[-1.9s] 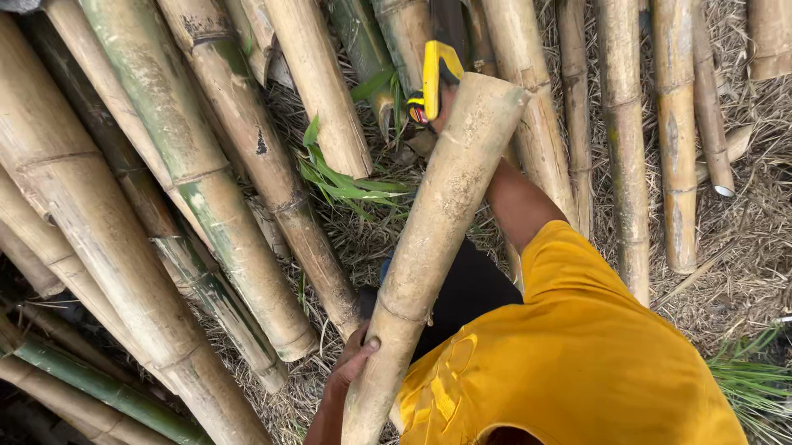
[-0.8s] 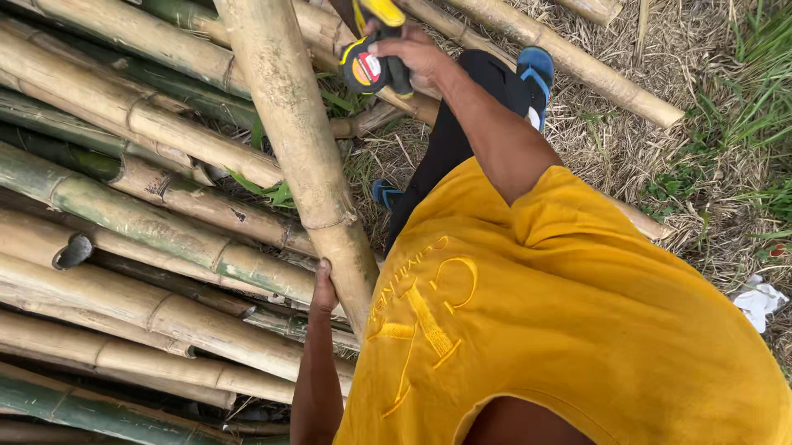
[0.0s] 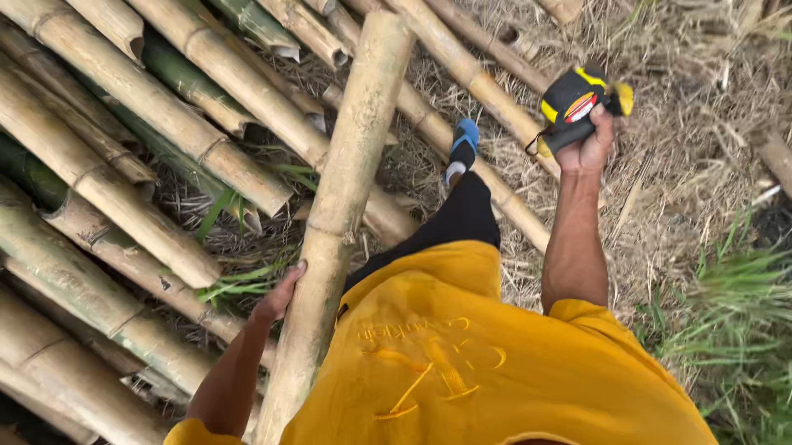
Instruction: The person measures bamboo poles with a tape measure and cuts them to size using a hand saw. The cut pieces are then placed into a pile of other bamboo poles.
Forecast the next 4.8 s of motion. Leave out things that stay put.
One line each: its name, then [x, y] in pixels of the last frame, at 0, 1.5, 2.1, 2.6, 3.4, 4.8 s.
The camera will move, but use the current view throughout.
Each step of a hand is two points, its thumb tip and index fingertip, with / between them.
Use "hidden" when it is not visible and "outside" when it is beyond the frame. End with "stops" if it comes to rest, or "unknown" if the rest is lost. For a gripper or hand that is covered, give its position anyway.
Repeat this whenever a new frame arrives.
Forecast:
thick cut bamboo piece: [329, 235] [304, 83] [175, 49] [40, 37] outside outside
yellow-handled hand saw: [616, 96] outside outside outside outside hidden
black and yellow tape measure: [572, 103] outside outside outside outside hidden
left hand: [304, 260]/[325, 264] [292, 132]/[333, 146] [164, 98]/[237, 117] [23, 80]/[106, 86] outside unknown
right hand: [597, 107]/[590, 77] outside outside outside outside unknown

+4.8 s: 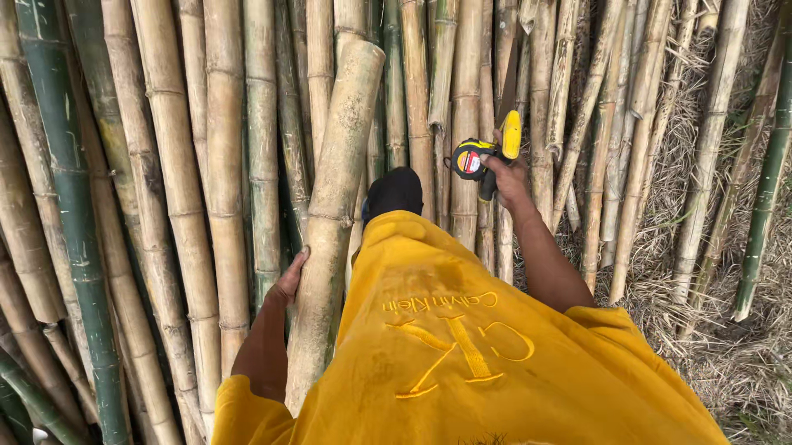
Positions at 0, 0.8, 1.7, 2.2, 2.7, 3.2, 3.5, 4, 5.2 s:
thick cut bamboo piece: [329, 220] outside outside outside outside hidden hidden hidden hidden
yellow-handled hand saw: [511, 124] outside outside outside outside outside outside hidden hidden
black and yellow tape measure: [470, 159] outside outside outside outside outside outside hidden hidden
left hand: [305, 248]/[322, 252] outside outside outside outside unknown
right hand: [484, 159]/[494, 131] outside outside outside outside outside outside unknown

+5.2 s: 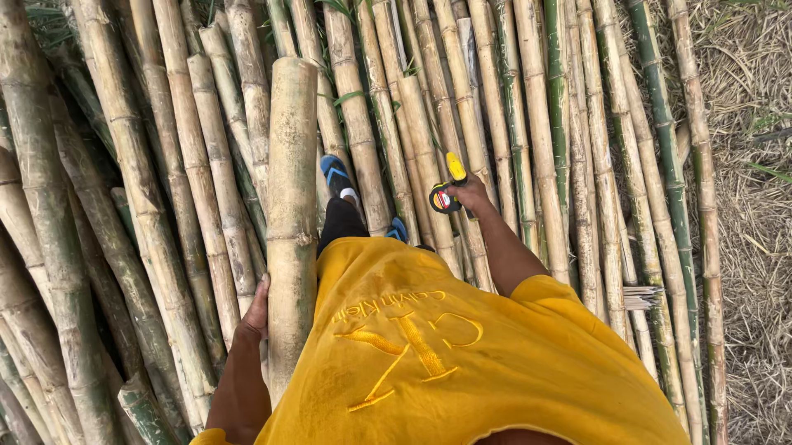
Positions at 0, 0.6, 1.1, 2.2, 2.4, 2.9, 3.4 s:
thick cut bamboo piece: [291, 229] [251, 37] outside outside outside outside outside
yellow-handled hand saw: [454, 164] [460, 74] outside outside outside outside outside
black and yellow tape measure: [443, 199] [442, 107] outside outside outside outside outside
left hand: [264, 274]/[287, 278] [211, 70]/[245, 96] outside/[249, 13] outside outside outside outside
right hand: [444, 190]/[448, 175] [443, 91]/[452, 84] outside outside outside outside outside

